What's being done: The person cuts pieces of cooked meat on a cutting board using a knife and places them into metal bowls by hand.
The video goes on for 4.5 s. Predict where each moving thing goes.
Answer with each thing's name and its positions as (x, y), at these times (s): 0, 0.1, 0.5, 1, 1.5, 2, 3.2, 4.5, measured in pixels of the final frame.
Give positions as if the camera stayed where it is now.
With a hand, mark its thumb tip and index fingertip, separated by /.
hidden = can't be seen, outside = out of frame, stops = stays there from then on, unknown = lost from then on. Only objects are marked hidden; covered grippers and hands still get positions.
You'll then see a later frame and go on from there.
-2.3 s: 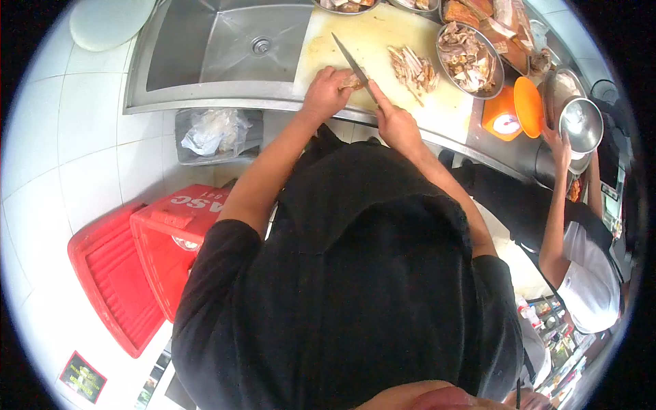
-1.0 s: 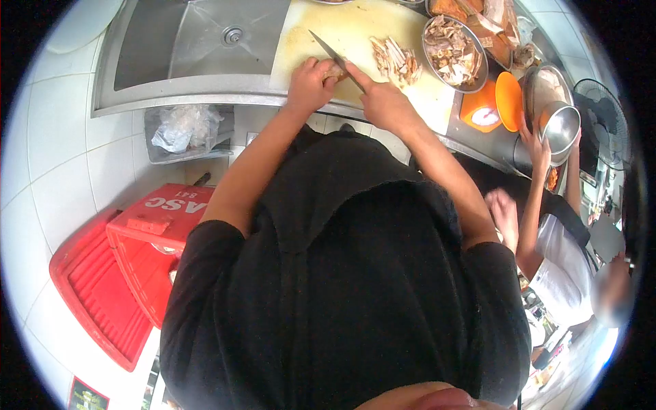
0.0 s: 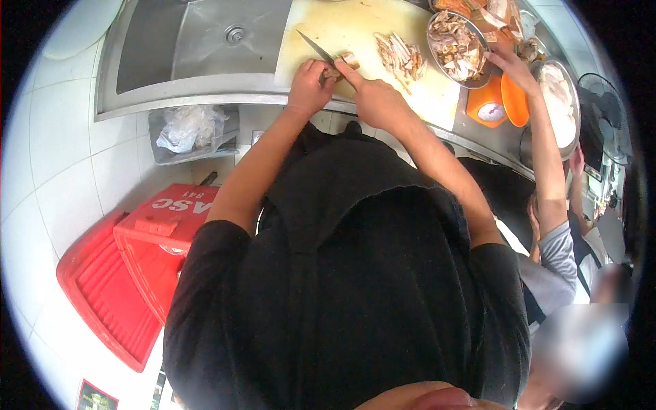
kitchen knife with wooden handle: (328, 58) (330, 59) (339, 61) (375, 102) (358, 83) (405, 24) (391, 72) (392, 72)
small piece of cooked pork: (334, 68) (335, 68) (330, 71) (354, 63) (331, 42) (316, 21) hidden hidden
left hand: (332, 78)/(329, 68) (332, 77)/(329, 68) (333, 78)/(328, 65) (352, 73)/(351, 53) (328, 33)/(326, 30) (298, 7)/(319, 8) outside outside
right hand: (360, 96)/(340, 62) (360, 96)/(341, 61) (354, 90)/(353, 58) (376, 127)/(386, 100) (359, 112)/(369, 76) (408, 34)/(420, 26) (391, 108)/(400, 85) (398, 104)/(402, 95)

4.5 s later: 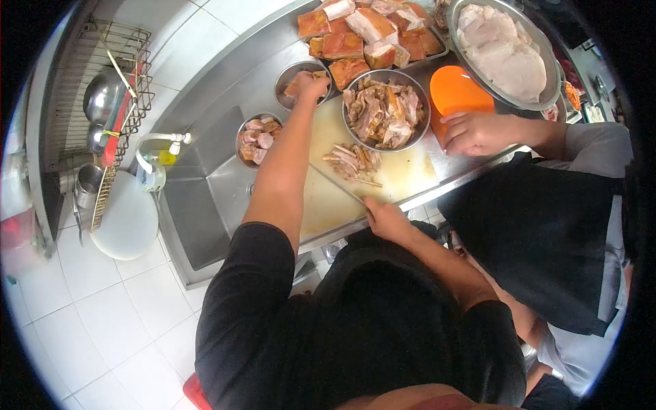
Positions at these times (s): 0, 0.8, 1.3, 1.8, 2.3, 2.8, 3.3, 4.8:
pork chunk with golden skin: (305, 84) (320, 85) (394, 110) (453, 97) stops
small metal bowl: (303, 85) (303, 85) (303, 85) (303, 85) (303, 85) (302, 85) (304, 89) (304, 104)
left hand: (327, 81)/(307, 75) (310, 87)/(314, 72) (384, 105)/(386, 90) (321, 90)/(316, 81) (317, 98)/(315, 81) (305, 94)/(294, 80) (305, 97)/(286, 87) (318, 103)/(319, 97)

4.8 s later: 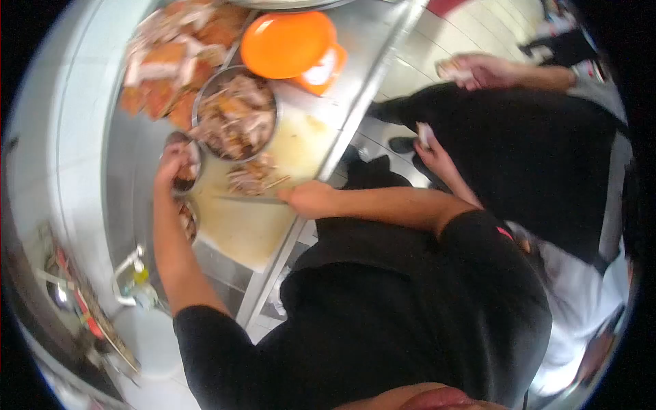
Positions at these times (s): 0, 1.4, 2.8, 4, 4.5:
brown-skinned pork piece: hidden (185, 163) (234, 215) stops
pale fatty pork piece: hidden (188, 177) (201, 151) (192, 198) (238, 212)
left hand: (188, 154)/(186, 147) (160, 202)/(156, 187) (204, 151)/(190, 144) (190, 203)/(180, 197) (234, 218)/(227, 212)
right hand: (299, 206)/(291, 198) (291, 203)/(286, 192) (290, 201)/(287, 191) (289, 201)/(283, 188) (288, 202)/(281, 187)

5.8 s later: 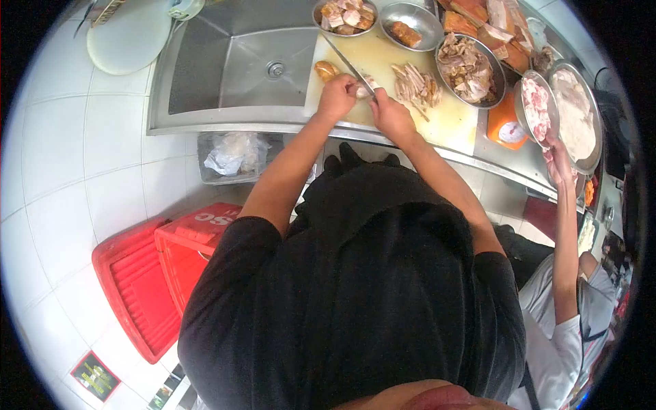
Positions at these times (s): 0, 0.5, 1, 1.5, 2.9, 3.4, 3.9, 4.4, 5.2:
kitchen knife with wooden handle: (357, 74) (369, 88) (367, 83) (378, 97) (401, 93) (385, 50) (385, 34) (394, 30) (401, 41)
pale fatty pork piece: (364, 88) (372, 97) (372, 95) (371, 96) (374, 70) (350, 11) (349, 2) (362, 2) (371, 5)
left hand: (356, 86)/(355, 82) (362, 92)/(363, 88) (364, 89)/(363, 86) (362, 91)/(363, 89) (365, 69)/(365, 57) (348, 15)/(349, 4) outside (355, 8)/outside (324, 80)/(329, 64)
right hand: (371, 104)/(378, 98) (384, 121)/(392, 117) (381, 115)/(388, 110) (389, 122)/(396, 117) (409, 117)/(412, 113) (396, 73)/(403, 70) (391, 52)/(400, 51) (404, 54)/(412, 48) (405, 63)/(412, 60)

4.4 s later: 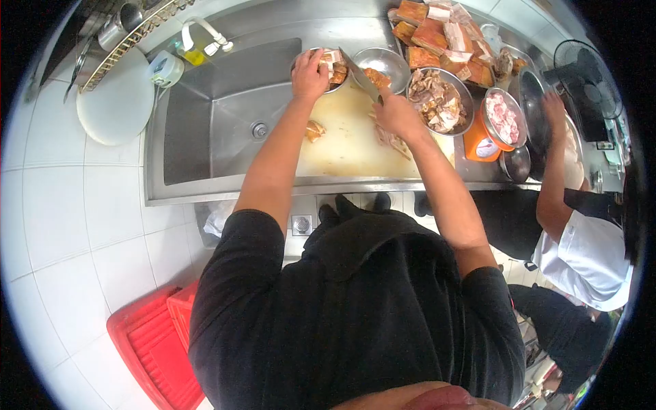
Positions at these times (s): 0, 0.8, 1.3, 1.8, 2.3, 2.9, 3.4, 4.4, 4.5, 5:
kitchen knife with wooden handle: (366, 84) (377, 90) (367, 149) (358, 159) (378, 151) (380, 158) (376, 158) (384, 155) (383, 154) (377, 157)
brown-skinned pork piece: (314, 130) (311, 134) (318, 139) (327, 140) (337, 139) stops
left hand: (326, 65)/(320, 50) (309, 141)/(312, 125) (317, 145)/(314, 132) (322, 144)/(319, 136) (332, 147)/(331, 132) (328, 146)/(329, 130) stops
right hand: (379, 107)/(384, 98) (381, 114)/(386, 109) (372, 176)/(378, 171) (372, 177)/(374, 174) (393, 171)/(399, 168) (394, 179)/(397, 178) (390, 177)/(394, 177) (399, 174)/(401, 172) (397, 174)/(402, 174) (393, 177)/(398, 178)

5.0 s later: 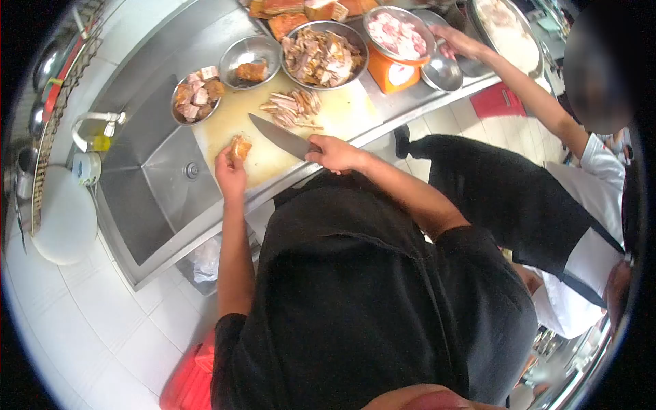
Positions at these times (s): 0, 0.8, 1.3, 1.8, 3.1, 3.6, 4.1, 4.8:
right hand: (307, 157)/(314, 155) (310, 159)/(316, 157) (311, 160)/(315, 154) (306, 150)/(302, 139) (402, 8)/outside (401, 14)/(409, 1) (406, 16)/(414, 7) (408, 11)/(415, 4)

